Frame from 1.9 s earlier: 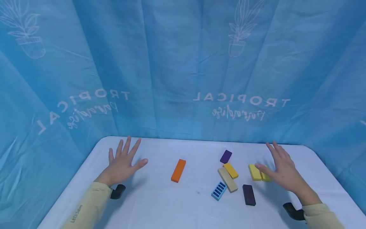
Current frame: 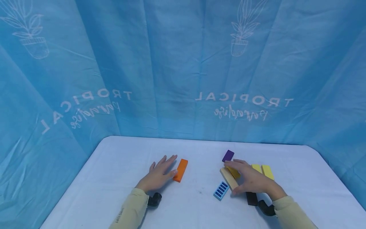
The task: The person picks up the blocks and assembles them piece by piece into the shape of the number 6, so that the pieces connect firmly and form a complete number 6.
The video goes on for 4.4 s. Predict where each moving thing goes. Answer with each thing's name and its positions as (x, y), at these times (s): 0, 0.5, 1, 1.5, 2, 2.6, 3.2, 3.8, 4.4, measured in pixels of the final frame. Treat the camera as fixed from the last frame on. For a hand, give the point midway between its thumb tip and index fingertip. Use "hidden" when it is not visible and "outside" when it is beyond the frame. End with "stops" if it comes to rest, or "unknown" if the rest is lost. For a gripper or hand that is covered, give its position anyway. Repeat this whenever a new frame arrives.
long natural wood block: (229, 179) (230, 179) (229, 179) (229, 175) (225, 169) (218, 164) (211, 158) (201, 154) (196, 151)
right hand: (222, 176) (222, 178) (222, 178) (222, 175) (218, 169) (211, 163) (203, 158) (195, 153) (190, 149)

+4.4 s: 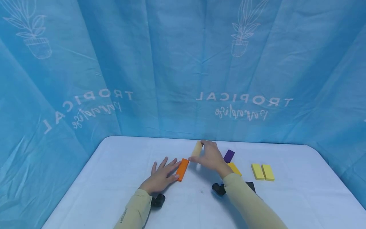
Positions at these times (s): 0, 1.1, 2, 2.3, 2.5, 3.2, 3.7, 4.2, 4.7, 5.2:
right hand: (191, 149) (186, 148) (186, 150) (187, 150) (187, 150) (187, 149) (188, 149) (191, 146) (200, 144) (216, 144)

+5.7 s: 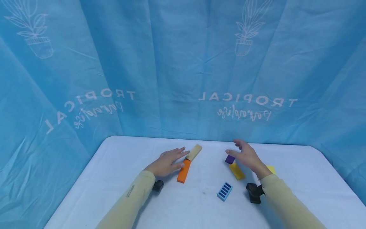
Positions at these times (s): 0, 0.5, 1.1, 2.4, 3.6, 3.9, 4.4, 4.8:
purple block: (230, 159) (230, 159) (231, 155) (224, 156) (206, 170) (203, 174) (199, 177) (196, 181)
right hand: (226, 145) (227, 153) (227, 155) (218, 154) (199, 168) (195, 171) (191, 175) (188, 179)

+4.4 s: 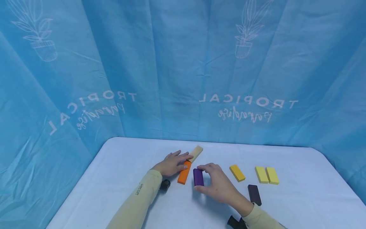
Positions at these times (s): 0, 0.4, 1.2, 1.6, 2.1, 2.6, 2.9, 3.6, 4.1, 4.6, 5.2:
purple block: (198, 177) (195, 181) (186, 188) (185, 190) (183, 190) (182, 191) stops
right hand: (191, 176) (188, 180) (178, 188) (177, 189) stops

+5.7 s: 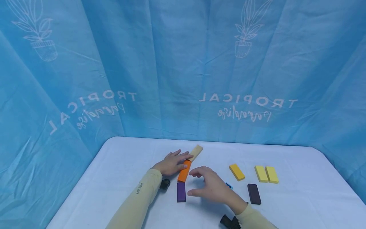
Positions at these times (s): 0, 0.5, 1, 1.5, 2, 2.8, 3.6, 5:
golden yellow block: (237, 172) (237, 172) (237, 172) (237, 172) (237, 172) (236, 172) (237, 171) (228, 177)
right hand: (185, 182) (198, 172) (212, 165) (223, 160) (228, 161) (230, 172) (231, 171) (222, 176)

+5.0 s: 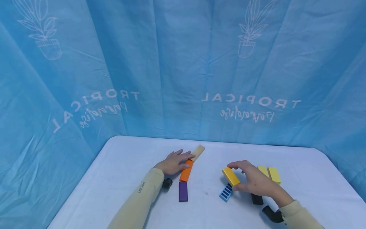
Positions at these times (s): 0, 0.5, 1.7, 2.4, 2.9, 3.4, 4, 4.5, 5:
golden yellow block: (231, 177) (224, 184) (209, 196) (200, 207) (197, 211) (197, 211) (196, 211) stops
right hand: (225, 176) (217, 183) (203, 195) (192, 205) (189, 210) stops

